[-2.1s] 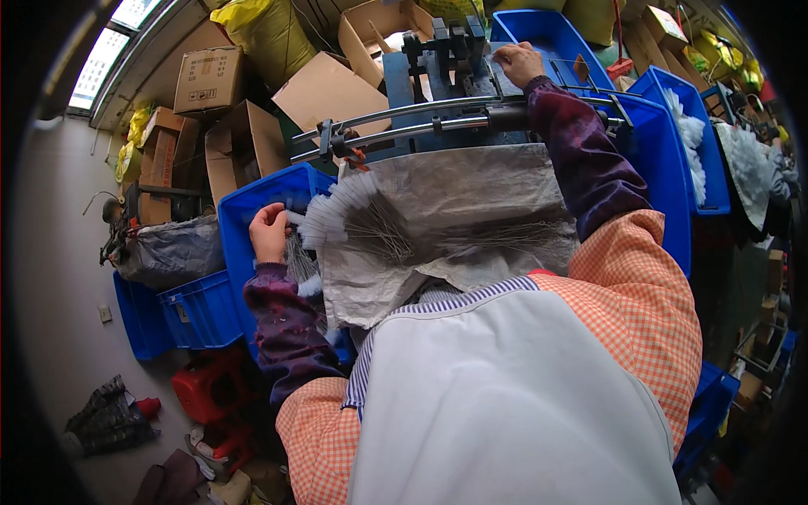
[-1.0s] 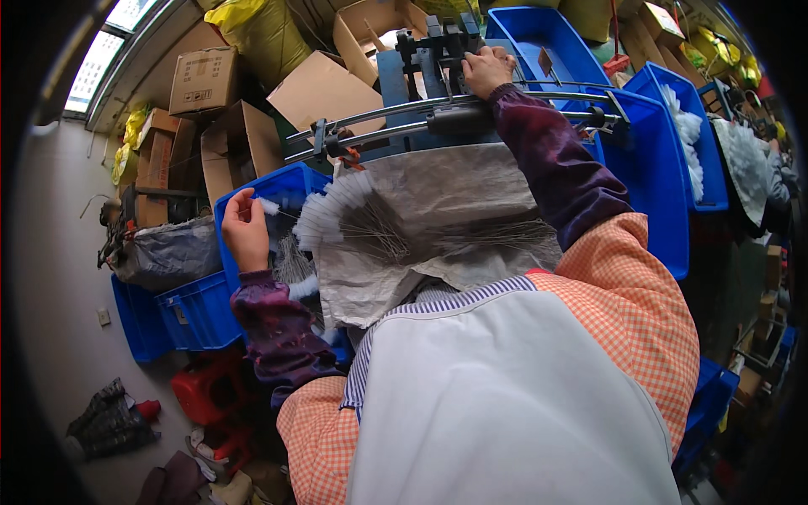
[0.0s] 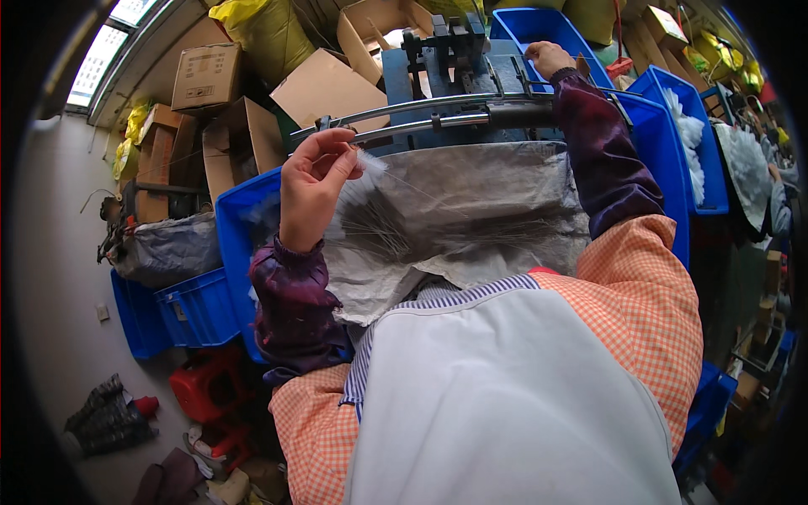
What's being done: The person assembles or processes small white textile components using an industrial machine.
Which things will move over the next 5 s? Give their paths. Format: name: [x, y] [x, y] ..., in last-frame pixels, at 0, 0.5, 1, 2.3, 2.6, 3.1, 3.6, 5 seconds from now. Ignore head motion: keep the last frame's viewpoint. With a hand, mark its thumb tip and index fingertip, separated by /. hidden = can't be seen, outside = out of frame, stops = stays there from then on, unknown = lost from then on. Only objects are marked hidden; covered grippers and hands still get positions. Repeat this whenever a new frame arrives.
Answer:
white-bristled wire brush: [381, 169] [455, 142] [498, 56] [468, 59] [505, 56] hidden hidden hidden
white-bristled wire brush: hidden hidden hidden [290, 190] [296, 181] [426, 158] [497, 57] [470, 59]
machine's sliding carriage with black sleeve: [519, 114] [519, 114] [519, 114] [468, 118] [509, 114] [513, 113] [513, 113] [472, 117]
left hand: [352, 154]/[352, 136] [426, 150]/[418, 131] [312, 213]/[305, 206] [274, 180]/[273, 179] [272, 174]/[272, 167] [399, 147]/[404, 142] [327, 203]/[312, 199] [270, 191]/[271, 192]
right hand: [531, 55]/[527, 54] [469, 135]/[454, 134] [501, 55]/[501, 52] [472, 64]/[473, 58] [502, 59]/[504, 52] [511, 123]/[507, 122] [499, 57]/[497, 53] [474, 63]/[475, 58]

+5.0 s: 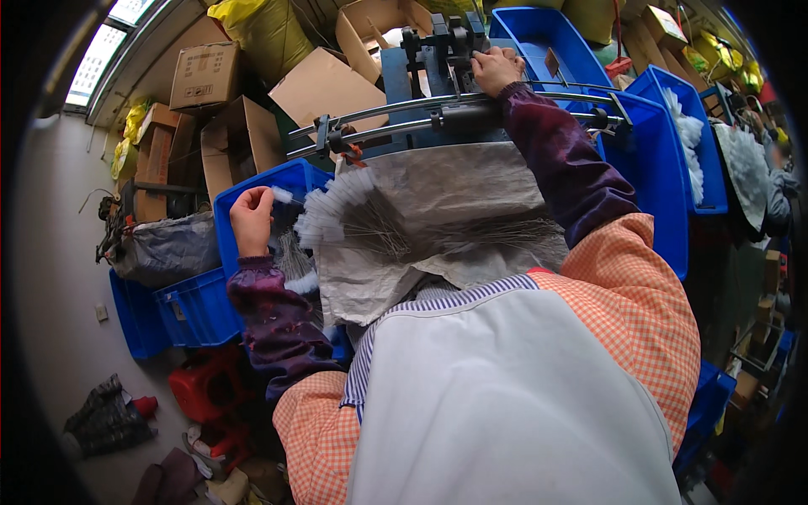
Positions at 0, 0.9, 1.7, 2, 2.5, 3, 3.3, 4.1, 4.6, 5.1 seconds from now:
white-bristled wire brush: [470, 58] [514, 55] hidden hidden hidden hidden hidden hidden hidden hidden
white-bristled wire brush: [290, 199] [260, 207] [324, 205] [414, 203] [500, 53] [492, 54] [491, 52] [492, 52] [506, 57] [501, 59]
white-bristled wire brush: hidden hidden hidden hidden [294, 178] [305, 181] [281, 180] [277, 174] [284, 167] [313, 197]
machine's sliding carriage with black sleeve: [471, 116] [509, 114] [513, 115] stops
left hand: [269, 191]/[270, 191] [230, 199]/[234, 198] [323, 202]/[320, 197] [336, 197]/[325, 186] [290, 180]/[293, 179] [300, 184]/[306, 182] [281, 181]/[285, 178] [273, 180]/[275, 172] [281, 174]/[281, 167] [328, 208]/[314, 200]
right hand: [474, 62]/[475, 58] [517, 53]/[515, 52] [430, 184]/[416, 168] [423, 212]/[404, 195] [500, 53]/[500, 50] [495, 53]/[495, 50] [494, 53]/[494, 50] [494, 55]/[493, 52] [507, 63]/[515, 51] [500, 65]/[507, 56]

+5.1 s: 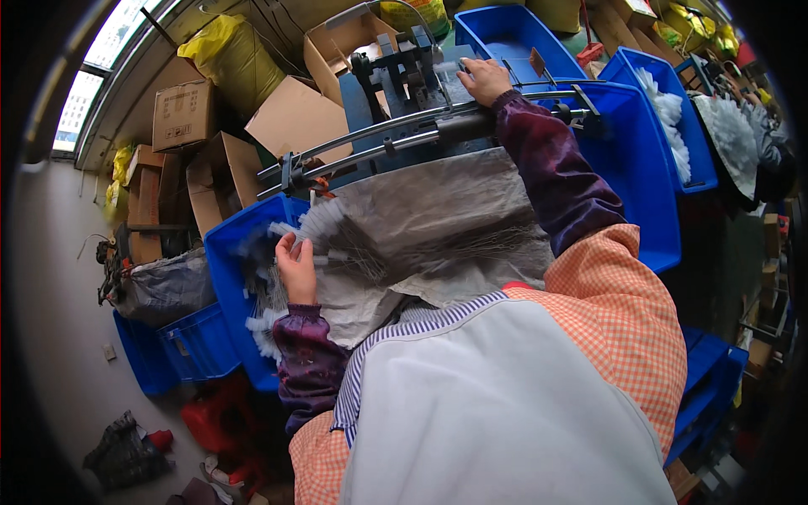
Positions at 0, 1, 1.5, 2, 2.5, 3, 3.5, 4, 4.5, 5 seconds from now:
white-bristled wire brush: [457, 68] [448, 69] [442, 73] [425, 75] [416, 78] [435, 73] [475, 56] hidden hidden hidden
white-bristled wire brush: hidden hidden hidden hidden hidden hidden hidden [327, 260] [286, 276] [338, 260]
machine's sliding carriage with black sleeve: [466, 126] [458, 116] [449, 122] [424, 128] [412, 132] [436, 128] [477, 117] [469, 127] stops
left hand: [304, 242]/[291, 235] [582, 94]/[581, 90] [574, 89]/[572, 79] [565, 89]/[562, 79] [554, 94]/[554, 82] [575, 93]/[573, 84] [325, 235]/[318, 230] [333, 260]/[324, 259] [263, 277]/[264, 278] [323, 250]/[325, 248]
right hand: [456, 75]/[462, 64] [453, 78]/[459, 61] [446, 79]/[450, 67] [431, 82]/[435, 70] [420, 84]/[424, 71] [445, 79]/[447, 67] [474, 52]/[476, 50] [472, 199]/[469, 187] [426, 215]/[421, 206] [347, 260]/[332, 252]

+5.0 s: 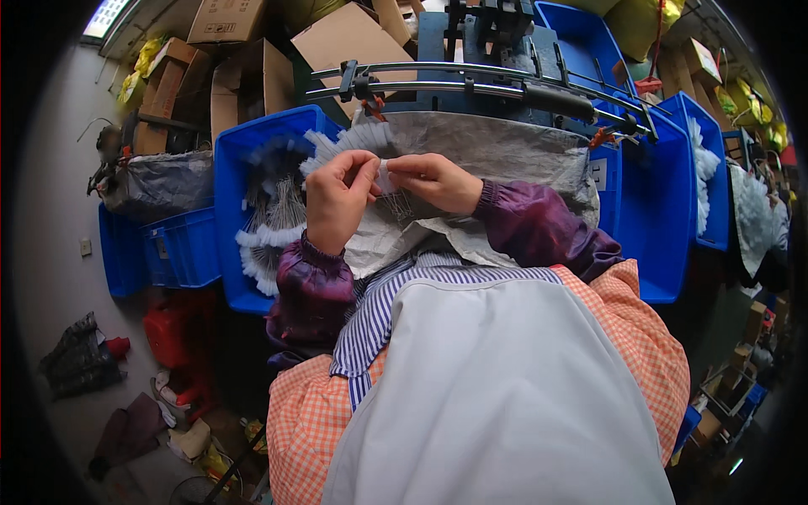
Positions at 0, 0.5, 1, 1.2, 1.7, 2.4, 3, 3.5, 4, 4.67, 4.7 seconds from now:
white-bristled wire brush: [385, 177] [555, 67] [546, 41] [544, 40] [543, 40] [549, 46] [514, 37] [568, 43] hidden hidden hidden
white-bristled wire brush: hidden hidden hidden [352, 141] [354, 138] [344, 138] [343, 135] [390, 129] [494, 106] [541, 40] [541, 40]
machine's sliding carriage with black sleeve: [558, 102] [558, 102] [558, 102] [558, 102] [558, 102] [553, 98] [505, 92] [550, 101] stops
left hand: [375, 160]/[375, 159] [369, 142]/[352, 133] [360, 145]/[351, 138] [352, 138]/[346, 136] [350, 140]/[348, 137] [337, 132]/[334, 131] [329, 124]/[325, 119] [370, 108]/[372, 100] [458, 116]/[454, 106] [356, 177]/[358, 168] [354, 176]/[356, 168]
right hand: [395, 179]/[378, 168] [551, 73]/[545, 67] [549, 45]/[548, 39] [548, 45]/[546, 39] [544, 44]/[541, 39] [549, 53]/[555, 46] [518, 45]/[520, 38] [569, 47]/[567, 46] [509, 109]/[499, 107] [542, 42]/[539, 39] [541, 41]/[539, 38]

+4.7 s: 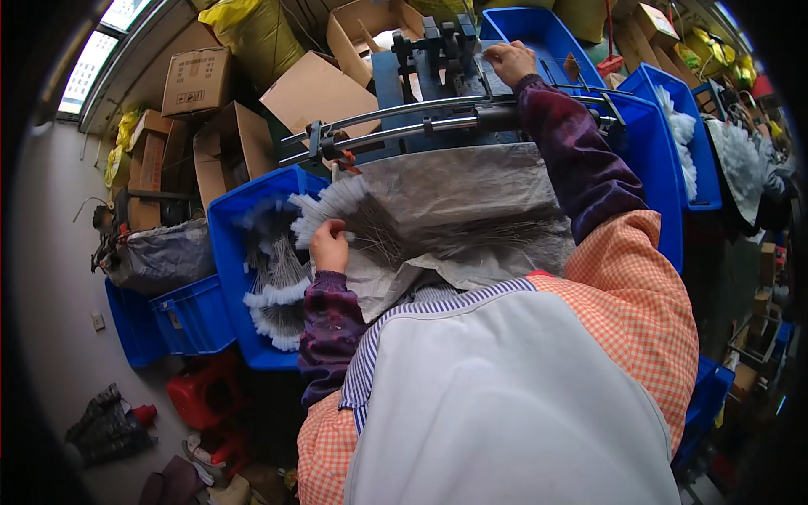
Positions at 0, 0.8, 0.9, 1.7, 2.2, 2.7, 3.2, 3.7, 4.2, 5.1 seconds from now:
white-bristled wire brush: [487, 56] [468, 62] [461, 62] [505, 55] [480, 60] [460, 61] [496, 58] hidden hidden hidden
white-bristled wire brush: [348, 235] [297, 229] [297, 228] [279, 220] [295, 215] [298, 211] [298, 211] [383, 182] [492, 60] [489, 56]
machine's sliding carriage with black sleeve: [504, 116] [473, 119] [464, 122] [505, 115] [486, 117] [461, 121] [502, 115] stops
left hand: [340, 232]/[341, 224] [289, 227]/[284, 221] [289, 225]/[283, 219] [256, 215]/[249, 211] [274, 208]/[270, 202] [278, 204]/[273, 198] [275, 205]/[269, 199] [354, 171]/[348, 162] [366, 207]/[351, 195] [307, 258]/[307, 253]
right hand: [488, 57]/[485, 55] [471, 65]/[472, 60] [465, 65]/[467, 61] [506, 54]/[506, 50] [482, 68]/[484, 58] [464, 67]/[465, 59] [499, 63]/[498, 56] [518, 99]/[516, 98] [494, 62]/[491, 54] [490, 57]/[492, 50]

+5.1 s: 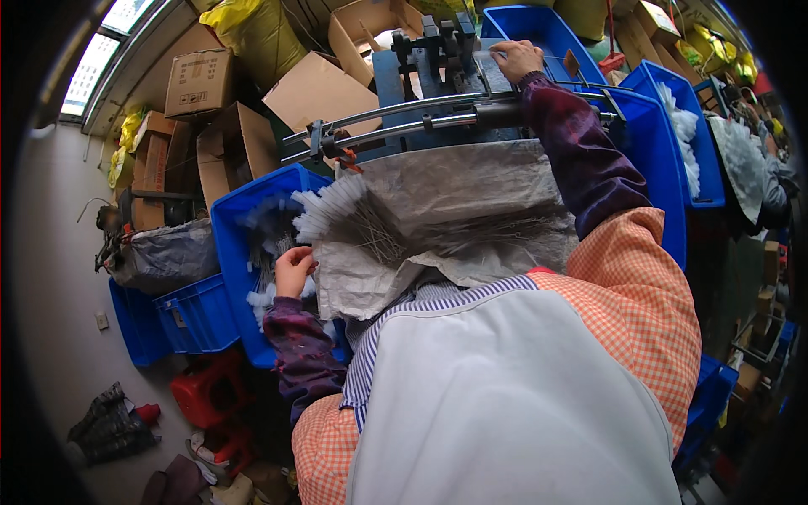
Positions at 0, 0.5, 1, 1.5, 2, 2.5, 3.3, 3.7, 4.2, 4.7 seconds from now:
white-bristled wire brush: [490, 54] [473, 57] [474, 58] hidden hidden hidden hidden hidden hidden hidden
white-bristled wire brush: [312, 256] [296, 248] [263, 234] [378, 177] [494, 59] [486, 54] [486, 54] [483, 54] [494, 58] [461, 58]
white-bristled wire brush: hidden hidden hidden hidden hidden hidden [317, 200] [320, 198] [326, 197] [340, 184]
machine's sliding carriage with black sleeve: [504, 112] [481, 115] [481, 114] [508, 114] [508, 114] [508, 114] [508, 114] [508, 114] [505, 113] [464, 118]
left hand: [310, 256]/[310, 251] [286, 249]/[282, 248] [242, 236]/[239, 230] [342, 172]/[340, 165] [376, 183]/[360, 175] [343, 197]/[331, 184] [317, 199]/[310, 194] [322, 197]/[315, 190] [320, 194]/[313, 189] [328, 181]/[324, 174]
right hand: [491, 55]/[493, 48] [476, 62]/[478, 56] [479, 64]/[480, 57] [519, 79]/[517, 77] [497, 59]/[495, 54] [491, 55]/[488, 51] [490, 55]/[488, 51] [488, 55]/[484, 50] [495, 63]/[500, 55] [465, 63]/[467, 55]

